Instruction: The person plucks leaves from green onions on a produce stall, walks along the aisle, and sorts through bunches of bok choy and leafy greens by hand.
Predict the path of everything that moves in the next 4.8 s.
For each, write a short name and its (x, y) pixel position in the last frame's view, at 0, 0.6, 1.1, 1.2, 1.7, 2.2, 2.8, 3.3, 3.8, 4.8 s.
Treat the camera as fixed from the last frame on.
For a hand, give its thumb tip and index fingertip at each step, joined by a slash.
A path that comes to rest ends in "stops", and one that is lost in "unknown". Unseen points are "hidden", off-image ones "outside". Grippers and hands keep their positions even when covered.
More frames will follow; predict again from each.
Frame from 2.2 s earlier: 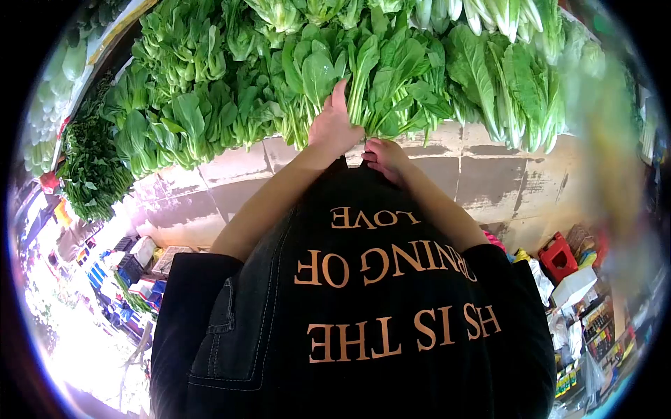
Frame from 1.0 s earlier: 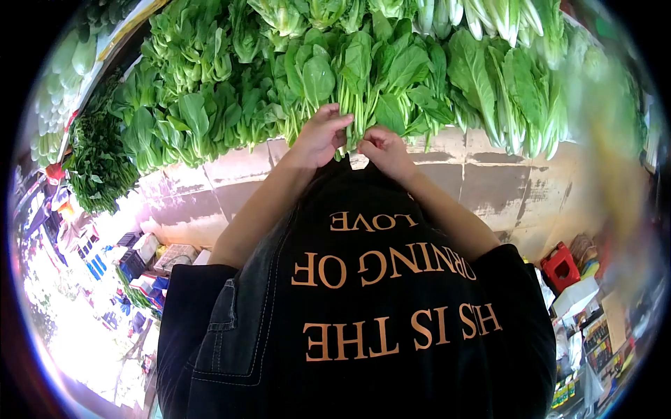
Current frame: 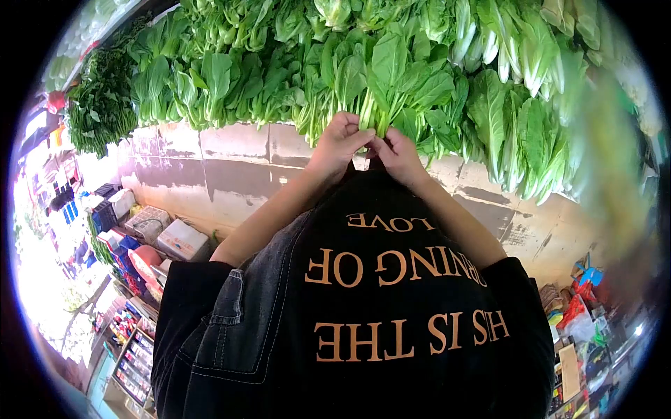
small bunch of choy sum: (385, 86) (360, 88) (367, 82) (367, 82) (367, 82) (367, 82) hidden hidden hidden hidden
choy sum stalk with oval leaf: hidden hidden hidden hidden (412, 119) (417, 124) (335, 84) (320, 76) (333, 79) (306, 88)
choy sum stalk with broad round leaf: hidden hidden hidden hidden hidden hidden (425, 92) (457, 101) (392, 75) (371, 77)
left hand: (369, 131)/(363, 123) (353, 137)/(341, 118) (375, 143)/(381, 118) (373, 143)/(381, 119) (394, 146)/(404, 127) (408, 137)/(407, 130) (360, 127)/(345, 121) (356, 117)/(341, 104) (359, 126)/(346, 106) (339, 131)/(331, 117)
right hand: (371, 138)/(370, 139) (362, 146)/(372, 143) (410, 123)/(422, 112) (409, 126)/(420, 115) (437, 128)/(431, 118) (455, 122)/(440, 120) (405, 122)/(412, 118) (425, 134)/(438, 122) (389, 129)/(407, 106) (407, 149)/(398, 157)

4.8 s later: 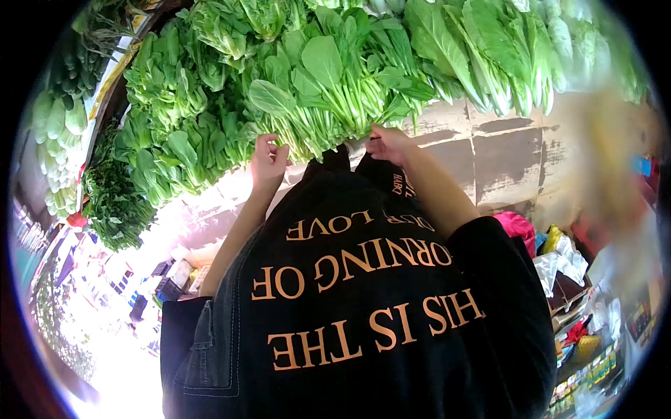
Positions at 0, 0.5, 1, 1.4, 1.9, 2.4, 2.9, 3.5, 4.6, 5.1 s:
leafy choy sum stalk: (358, 79) (356, 74) (340, 78) (338, 81) (333, 104) (330, 101) (349, 89) (363, 82) (330, 76) (333, 73)
handful of long-stemmed choy sum: hidden hidden hidden hidden hidden hidden hidden hidden (226, 94) (256, 103)
left hand: (287, 147)/(276, 138) (287, 162)/(275, 153) (265, 183)/(257, 174) (250, 209)/(245, 200) (252, 204)/(250, 197) (254, 193)/(253, 185) (360, 139)/(348, 108) (353, 116)/(347, 88) (234, 119)/(209, 91) (271, 129)/(248, 108)
right hand: (373, 123)/(370, 135) (372, 126)/(367, 130) (363, 132)/(367, 132) (358, 138)/(365, 135) (352, 150)/(353, 151) (346, 142)/(350, 142) (373, 131)/(374, 134) (416, 121)/(404, 121) (339, 128)/(342, 123) (339, 114)/(346, 98)

